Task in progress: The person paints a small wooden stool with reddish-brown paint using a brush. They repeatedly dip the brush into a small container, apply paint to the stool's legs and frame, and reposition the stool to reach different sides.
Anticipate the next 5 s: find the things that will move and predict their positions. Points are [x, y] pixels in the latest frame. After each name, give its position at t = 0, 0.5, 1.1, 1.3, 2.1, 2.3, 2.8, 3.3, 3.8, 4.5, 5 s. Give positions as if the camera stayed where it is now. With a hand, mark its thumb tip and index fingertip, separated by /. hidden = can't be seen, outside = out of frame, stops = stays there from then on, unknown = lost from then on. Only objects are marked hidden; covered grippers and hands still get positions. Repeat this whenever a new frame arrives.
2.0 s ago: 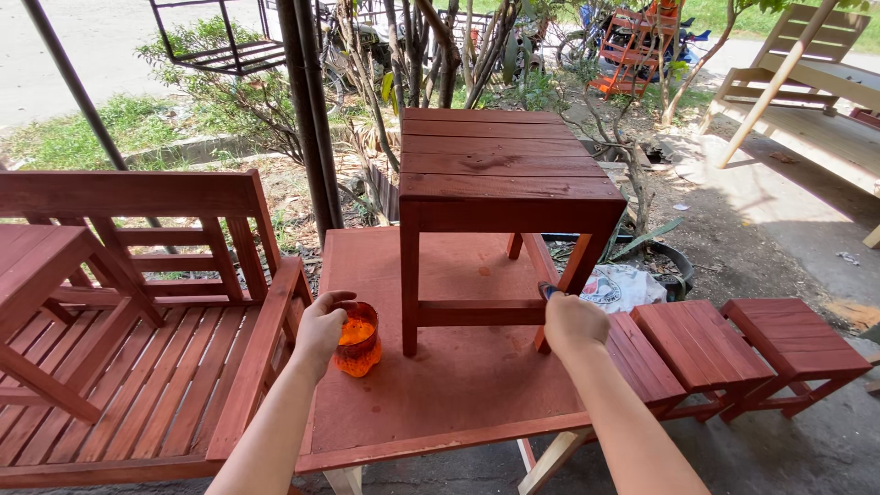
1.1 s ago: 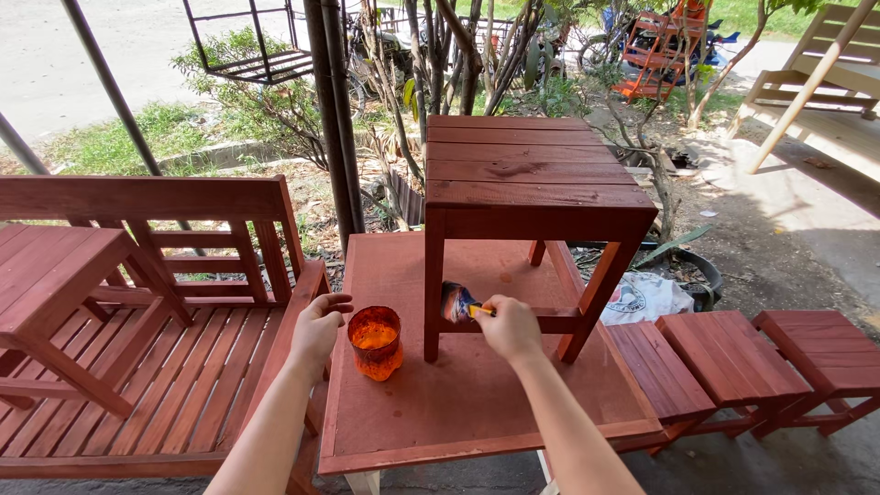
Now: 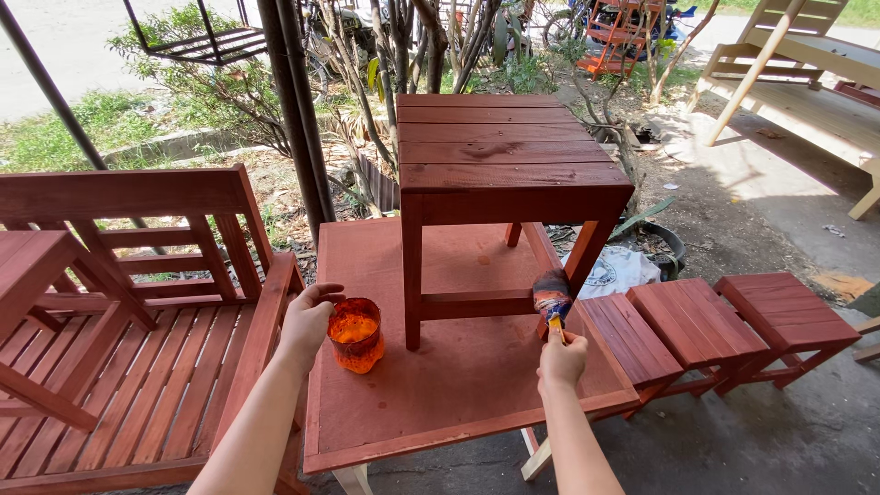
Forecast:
paintbrush with yellow and black handle: [554, 312] [465, 336] [587, 355] [609, 352] [460, 347] [439, 364] [564, 362] [562, 357] [589, 309] [582, 217] [373, 314]
left hand: [330, 308]/[342, 290] [341, 315]/[354, 297] [357, 321]/[370, 303] [333, 321]/[345, 303] [335, 328]/[348, 309] [344, 325]/[356, 309] [376, 322]/[386, 302] [365, 328]/[375, 310] [370, 308]/[381, 288] [351, 283]/[362, 261] [307, 317]/[315, 300]
right hand: [555, 326]/[557, 334] [475, 353]/[486, 350] [585, 370]/[599, 374] [595, 365]/[608, 373] [448, 374]/[458, 370] [443, 380]/[453, 377] [559, 364]/[562, 370] [556, 359]/[559, 366] [587, 312]/[591, 321] [599, 238]/[598, 238] [398, 312]/[392, 307]

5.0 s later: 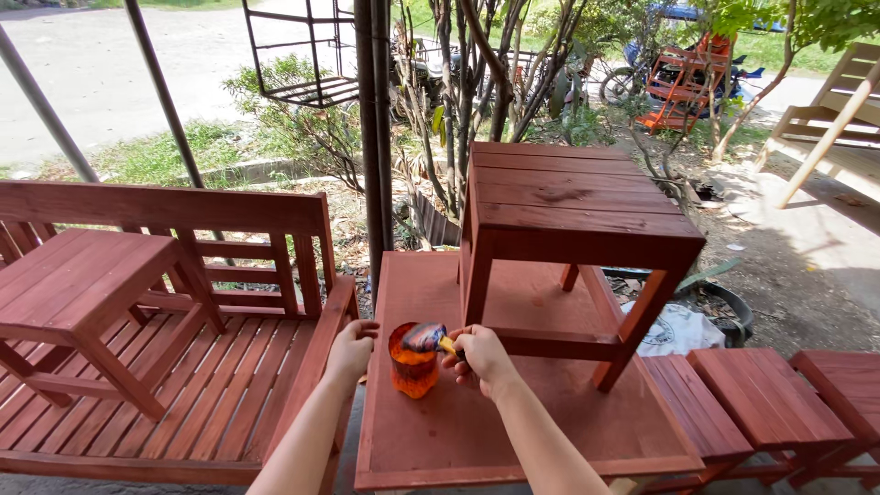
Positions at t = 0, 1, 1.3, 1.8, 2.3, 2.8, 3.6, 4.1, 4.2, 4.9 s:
paintbrush with yellow and black handle: [439, 341] hidden hidden [395, 330] stops
left hand: [371, 338]/[379, 323] [446, 234]/[473, 244] [445, 216]/[479, 226] [471, 235]/[504, 241] [486, 233]/[508, 242] [485, 211]/[494, 218] [517, 251]/[516, 238] [530, 259]/[526, 251] [529, 261]/[523, 252] [460, 279]/[462, 268]
right hand: [459, 343]/[453, 338] [589, 361]/[576, 361] [641, 328]/[630, 321] [650, 315]/[646, 302] [613, 286]/[622, 266] [534, 252]/[547, 225] [616, 239]/[638, 207] [636, 221]/[646, 188] [632, 221]/[643, 187] [539, 257]/[539, 238]

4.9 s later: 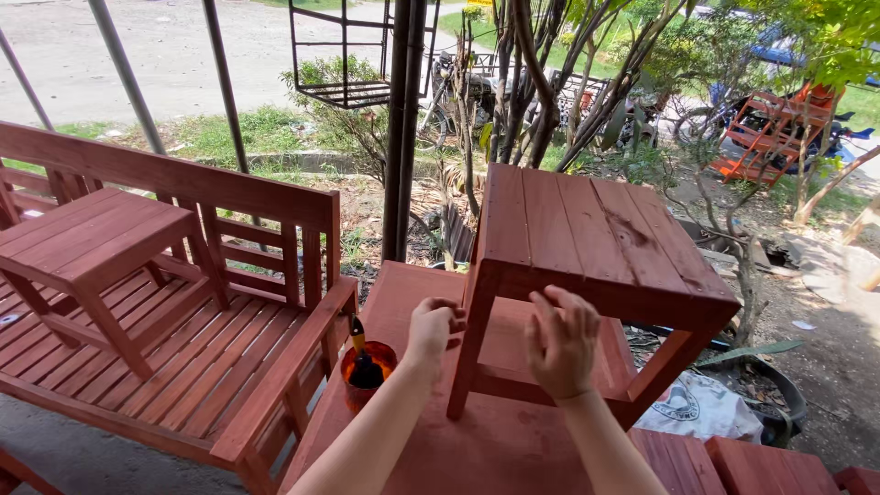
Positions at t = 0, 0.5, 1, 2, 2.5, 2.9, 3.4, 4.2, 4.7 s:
paintbrush with yellow and black handle: [360, 352] [360, 352] [378, 368] [397, 335] [380, 336] [357, 334] [370, 330] [382, 383] [401, 423]
small orange plastic paint container: [370, 380] [370, 380] [375, 390] [382, 335] [365, 332] [351, 334] [352, 332] [378, 375] [385, 408]
left hand: [450, 319]/[455, 306] [343, 384]/[339, 355] [402, 438]/[383, 375] [399, 380]/[391, 319] [392, 377]/[379, 311] [401, 374]/[372, 309] [401, 365]/[370, 306] [404, 414]/[393, 356] [392, 446]/[393, 404]
right hand: [534, 316]/[537, 295] [386, 351]/[396, 333] [372, 366]/[400, 332] [418, 336]/[426, 338] [402, 338]/[412, 336] [384, 349]/[391, 340] [395, 335]/[407, 335] [391, 395]/[397, 391] [411, 436]/[417, 438]

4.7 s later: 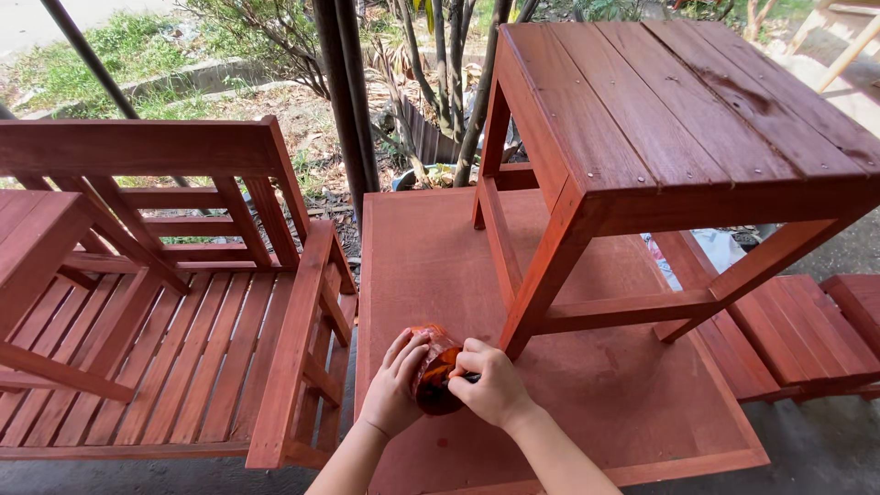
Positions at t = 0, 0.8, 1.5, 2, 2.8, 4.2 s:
paintbrush with yellow and black handle: [454, 377] [459, 358] [487, 356] [488, 353] [447, 312] [444, 313]
small orange plastic paint container: [433, 368] [441, 349] [454, 351] [454, 348] [407, 335] [409, 343]
left hand: [433, 386]/[423, 347] [430, 369]/[414, 325] [453, 384]/[442, 332] [453, 379]/[441, 334] [417, 373]/[409, 315] [371, 347]/[362, 279]
right hand: [458, 378]/[465, 378] [464, 353]/[468, 354] [493, 343]/[495, 348] [486, 340]/[492, 348] [447, 297]/[455, 300] [458, 309]/[456, 307]

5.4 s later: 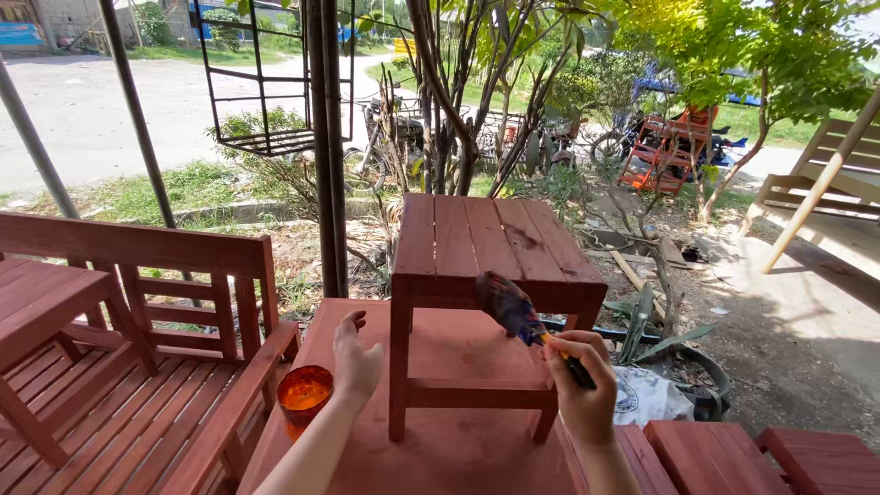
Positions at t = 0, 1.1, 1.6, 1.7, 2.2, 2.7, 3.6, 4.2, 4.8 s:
paintbrush with yellow and black handle: [535, 331] [414, 352] [631, 364] [651, 366] [410, 368] [560, 348] [424, 352] [616, 348] [458, 356]
left hand: [376, 345]/[360, 314] [332, 349]/[325, 310] [366, 345]/[355, 309] [366, 345]/[355, 308] [354, 343]/[342, 305] [368, 342]/[356, 303] [408, 340]/[366, 295] [411, 332]/[358, 289] [411, 334]/[355, 295]
right hand: [548, 349]/[551, 344] [412, 372]/[420, 366] [634, 373]/[639, 373] [649, 375]/[655, 376] [410, 384]/[415, 384] [569, 361]/[572, 361] [418, 372]/[422, 371] [617, 364]/[620, 360] [446, 370]/[452, 367]

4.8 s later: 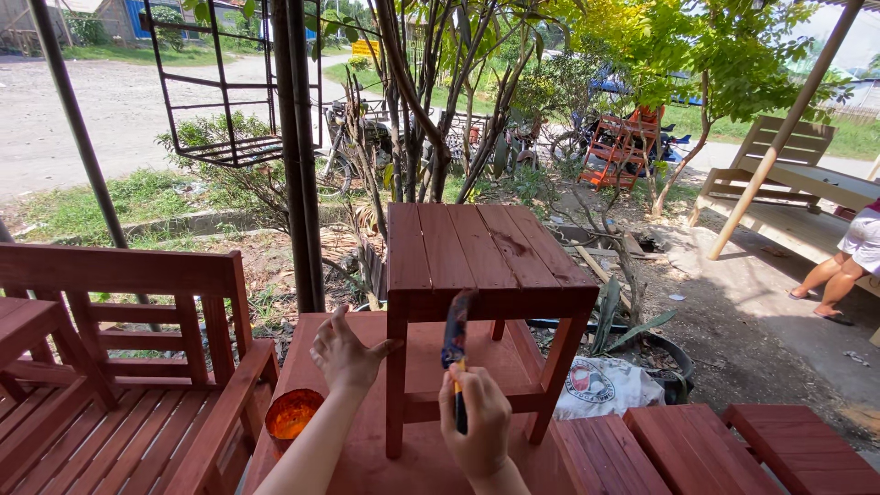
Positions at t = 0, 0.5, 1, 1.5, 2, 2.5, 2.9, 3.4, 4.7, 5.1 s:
small reddish-brown wooden stool: [480, 315] [480, 315] [480, 315] [480, 315] [480, 315] [480, 315] [480, 315] [480, 315] [469, 279] [470, 266]
paintbrush with yellow and black handle: [457, 360] [498, 348] [611, 358] [459, 352] [620, 358] [621, 364] [595, 435] [588, 423] [573, 338] [593, 261]
left hand: [400, 341]/[340, 306] [398, 344]/[337, 307] [397, 346]/[335, 309] [397, 346]/[339, 314] [396, 348]/[362, 340] [390, 356]/[355, 343] [388, 357]/[347, 346] [422, 391]/[414, 375] [445, 335]/[440, 324] [452, 329]/[446, 318]
right hand: [446, 376]/[451, 372] [503, 364]/[505, 361] [610, 365]/[613, 366] [464, 366]/[467, 363] [627, 370]/[629, 367] [633, 376]/[636, 375] [608, 440]/[610, 440] [599, 431]/[600, 431] [574, 350]/[579, 345] [598, 269]/[598, 270]

